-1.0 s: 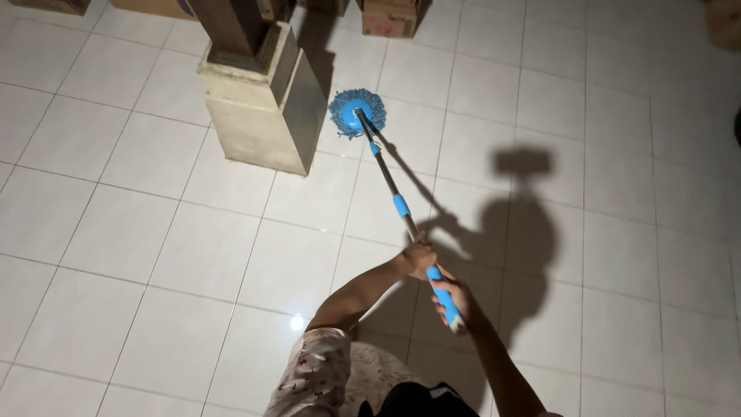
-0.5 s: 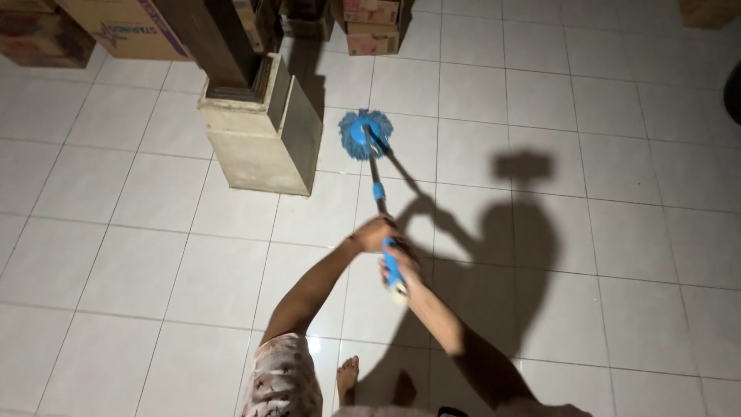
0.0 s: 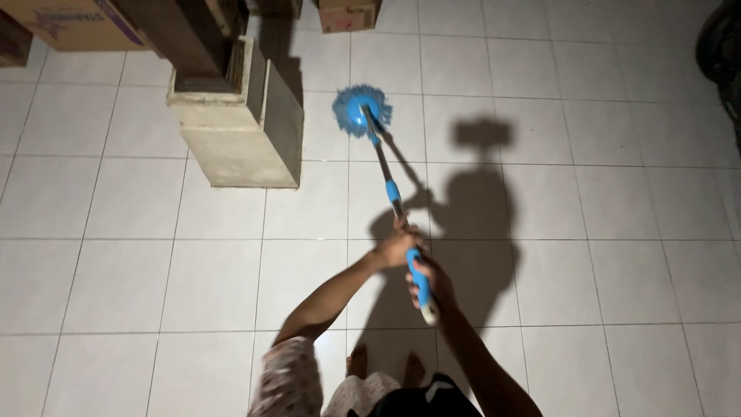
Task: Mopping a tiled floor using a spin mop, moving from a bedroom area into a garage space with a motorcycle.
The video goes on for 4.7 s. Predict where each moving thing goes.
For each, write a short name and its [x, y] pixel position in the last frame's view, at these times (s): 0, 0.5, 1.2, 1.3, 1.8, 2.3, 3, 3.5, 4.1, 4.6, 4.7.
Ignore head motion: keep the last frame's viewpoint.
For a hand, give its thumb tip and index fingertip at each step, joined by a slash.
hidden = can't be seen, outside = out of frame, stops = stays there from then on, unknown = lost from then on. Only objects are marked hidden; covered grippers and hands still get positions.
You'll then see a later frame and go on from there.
blue spin mop: [391, 190] [407, 142] [436, 152] [447, 161] [478, 110] [528, 136] [536, 120] [593, 118] [571, 121] [599, 68] [608, 69]
left hand: [419, 253]/[424, 249] [413, 193]/[416, 188] [446, 203]/[444, 199] [453, 221]/[455, 216] [485, 157]/[482, 150] [535, 196]/[524, 194] [530, 175]/[532, 168] [587, 163]/[592, 158] [568, 186]/[561, 176] [589, 115]/[581, 112] [601, 116]/[592, 113]
right hand: [414, 258]/[411, 255] [416, 200]/[406, 201] [443, 232]/[442, 239] [460, 249]/[460, 258] [492, 165]/[490, 168] [553, 222]/[562, 233] [558, 202]/[566, 210] [623, 184]/[631, 193] [582, 202]/[593, 204] [608, 135]/[618, 139] [625, 138]/[634, 141]

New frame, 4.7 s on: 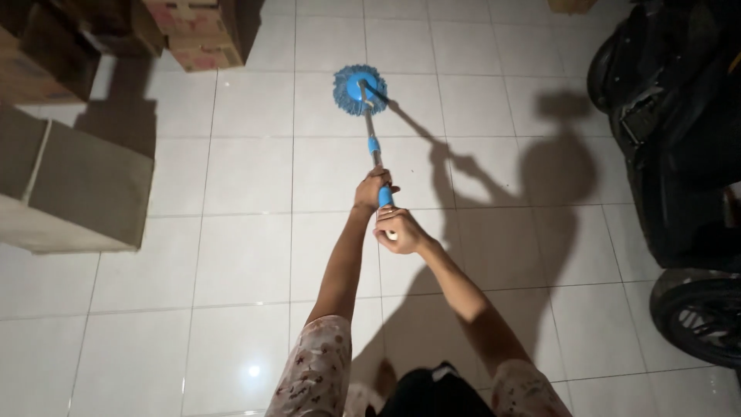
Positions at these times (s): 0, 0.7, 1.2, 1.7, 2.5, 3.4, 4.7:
blue spin mop: [374, 146] [411, 176] [387, 171] [389, 281] [395, 206] [433, 164] [407, 179]
left hand: [398, 189]/[390, 186] [442, 219]/[436, 216] [409, 225]/[399, 209] [434, 306]/[427, 298] [398, 214]/[392, 183] [412, 207]/[399, 204] [471, 49]/[453, 49]
right hand: [375, 234]/[383, 238] [461, 263]/[456, 270] [397, 253]/[402, 258] [457, 390]/[461, 408] [417, 167]/[432, 173] outside/[571, 24] [423, 144]/[413, 153]

